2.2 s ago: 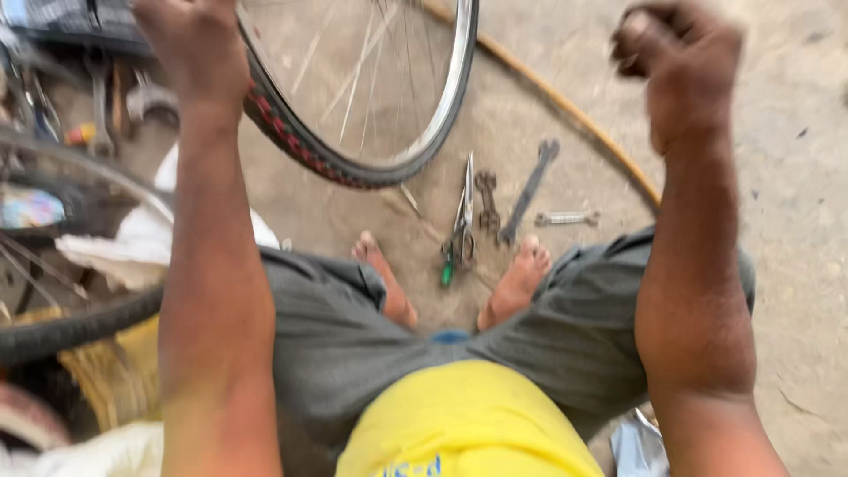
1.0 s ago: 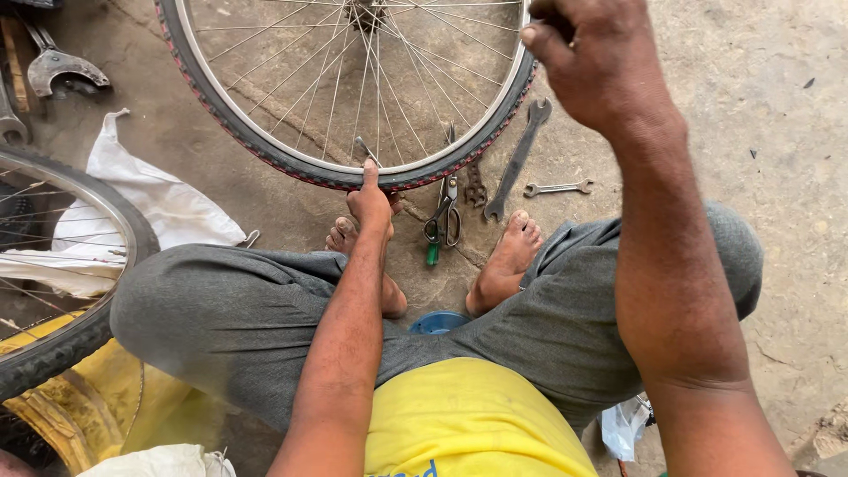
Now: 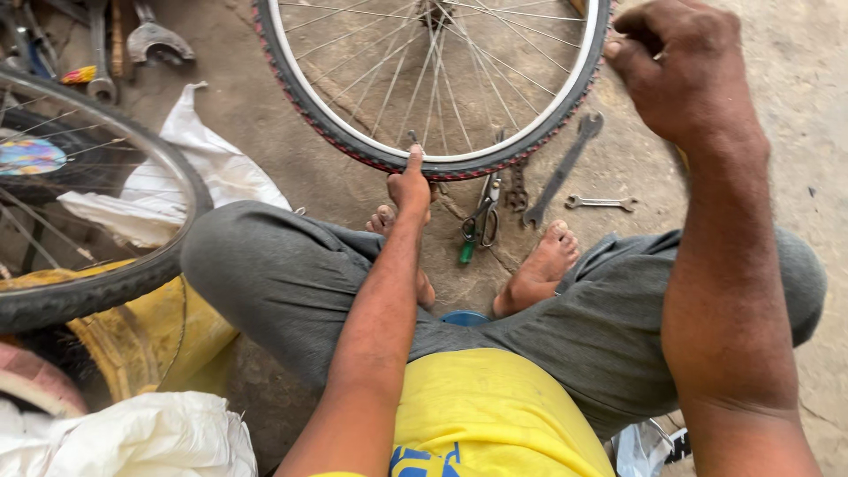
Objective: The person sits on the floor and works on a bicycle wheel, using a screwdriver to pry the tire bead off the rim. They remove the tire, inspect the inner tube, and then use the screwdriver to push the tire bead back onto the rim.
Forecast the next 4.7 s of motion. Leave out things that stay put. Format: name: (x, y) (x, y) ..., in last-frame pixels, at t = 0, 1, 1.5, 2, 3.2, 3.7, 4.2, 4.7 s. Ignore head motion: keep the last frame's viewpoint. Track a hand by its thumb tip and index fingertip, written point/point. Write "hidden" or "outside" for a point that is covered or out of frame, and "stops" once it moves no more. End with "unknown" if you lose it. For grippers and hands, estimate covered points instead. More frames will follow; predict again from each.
bicycle wheel with red and black tire: (433, 24) (434, 6) (433, 13) (434, 9) (425, 40) (420, 48) (428, 38) (428, 29)
left hand: (416, 138)/(416, 166) (418, 141)/(422, 166) (424, 146)/(419, 166) (424, 142)/(423, 163) (384, 139)/(358, 141) (465, 158)/(446, 126) (472, 154)/(452, 128) (431, 114)/(424, 116)
right hand: (615, 44)/(623, 28) (608, 46)/(617, 25) (608, 50)/(614, 29) (617, 50)/(623, 29) (475, 151)/(476, 103) (453, 156)/(458, 111) (460, 158)/(472, 113) (483, 137)/(492, 82)

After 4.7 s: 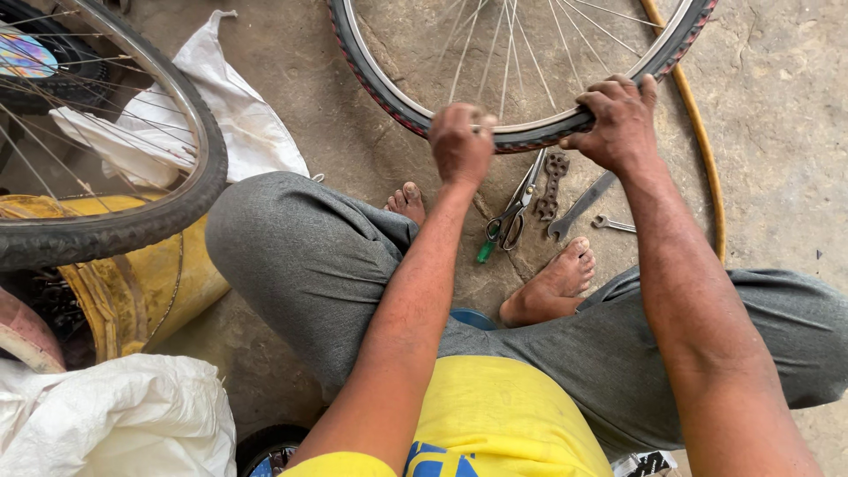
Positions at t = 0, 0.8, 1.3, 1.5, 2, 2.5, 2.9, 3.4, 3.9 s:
bicycle wheel with red and black tire: (514, 16) (513, 10) (513, 12) (511, 13) (516, 7) outside outside stops
left hand: (490, 107)/(483, 107) (434, 123)/(406, 132) (479, 137)/(464, 155) (508, 156)/(499, 169) (415, 98)/(425, 116) (517, 146)/(514, 149) (404, 98)/(431, 103) (437, 81)/(429, 84) (507, 120)/(498, 133)
right hand: (544, 144)/(567, 88) (602, 88)/(622, 73) (603, 85)/(621, 71) (604, 84)/(621, 68) (607, 82)/(623, 65) (601, 74)/(613, 58) (607, 77)/(617, 64) (602, 84)/(613, 71) (598, 87)/(608, 76)

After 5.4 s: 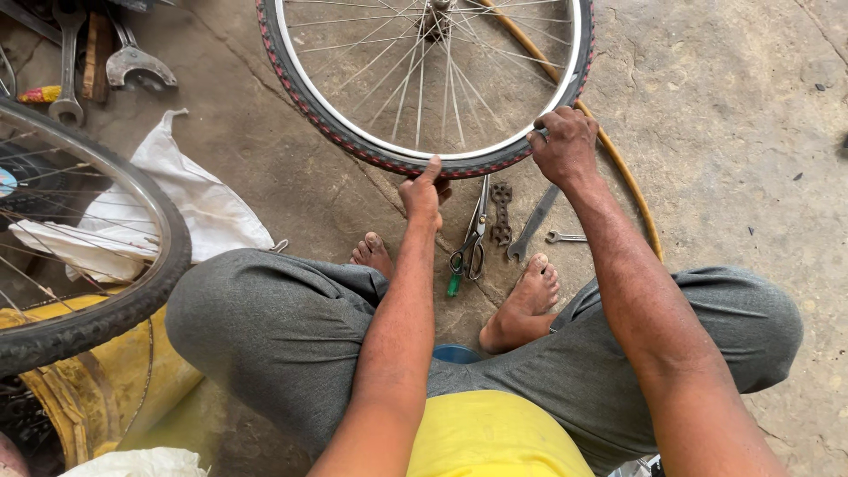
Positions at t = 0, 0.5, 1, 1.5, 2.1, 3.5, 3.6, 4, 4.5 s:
bicycle wheel with red and black tire: (431, 27) (435, 27) (431, 35) (430, 47) (427, 36) (713, 9) (703, 10) (721, 16) (694, 6)
left hand: (437, 148)/(433, 160) (346, 139)/(360, 154) (417, 145)/(415, 157) (415, 153)/(422, 152) (336, 144)/(370, 127) (673, 6)/outside (684, 17)/outside (691, 13)/outside outside
right hand: (522, 129)/(530, 120) (528, 132)/(534, 123) (527, 138)/(532, 128) (522, 139)/(527, 130) (522, 138)/(526, 129) outside outside outside outside

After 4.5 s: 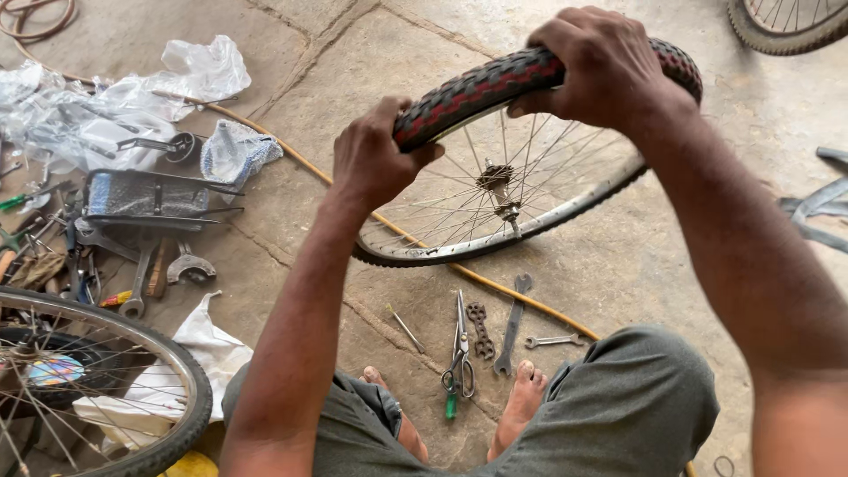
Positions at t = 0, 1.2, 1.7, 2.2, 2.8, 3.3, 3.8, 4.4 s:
bicycle wheel with red and black tire: (506, 170) (508, 185) (480, 179) (471, 168) (387, 189) (359, 214) (356, 208) (344, 212)
left hand: (441, 150)/(404, 108) (537, 182)/(469, 137) (425, 172)/(374, 146) (409, 178)/(368, 174) (294, 198)/(228, 138) (298, 208)/(235, 181) unknown
right hand: (515, 105)/(538, 48) (575, 163)/(554, 161) (587, 131)/(618, 64) (512, 113)/(564, 94) (607, 95)/(567, 115) (531, 82)/(518, 108) (454, 147)/(466, 115) (408, 139)/(438, 102)

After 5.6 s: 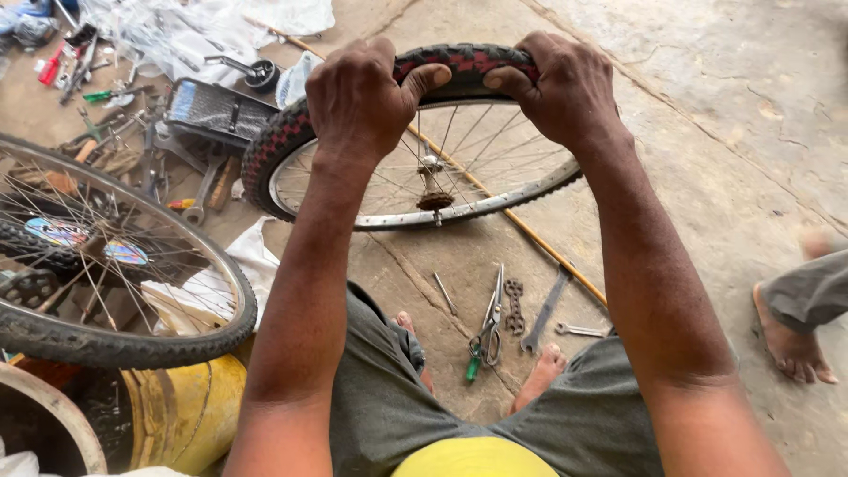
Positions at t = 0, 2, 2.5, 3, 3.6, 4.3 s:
bicycle wheel with red and black tire: (432, 152) hidden (471, 186) (461, 187) (460, 165) (466, 146)
yellow air hose with brass nozzle: (537, 241) (615, 346) (577, 269) (603, 219) (573, 202) (628, 236)
right hand: (487, 82)/(524, 68) outside outside (599, 266)/(603, 260) (550, 241)/(533, 240) (478, 329)/(464, 326)

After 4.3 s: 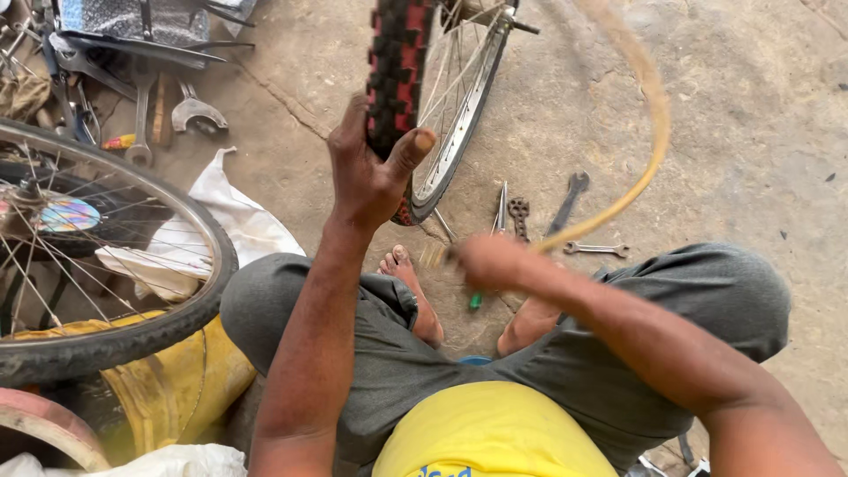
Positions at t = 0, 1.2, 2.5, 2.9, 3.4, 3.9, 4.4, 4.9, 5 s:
bicycle wheel with red and black tire: (440, 40) (467, 19) outside (474, 19) (453, 15) (338, 45) (418, 90) stops
yellow air hose with brass nozzle: (659, 139) (718, 121) (747, 101) (727, 126) (701, 138) (710, 99) stops
left hand: (433, 138)/(401, 115) (436, 153)/(438, 130) (441, 143)/(438, 142) (449, 137)/(444, 141) (408, 56)/(370, 46) (252, 99)/(245, 101) (427, 197)/(429, 198) (457, 208)/(453, 213) (456, 206)/(452, 211)
right hand: (474, 265)/(458, 260) (476, 179)/(466, 149) (480, 174)/(466, 137) (484, 172)/(473, 147) (586, 148)/(594, 147) (546, 172)/(549, 152) (559, 167)/(561, 143) (528, 183)/(531, 163) (516, 183)/(518, 160)

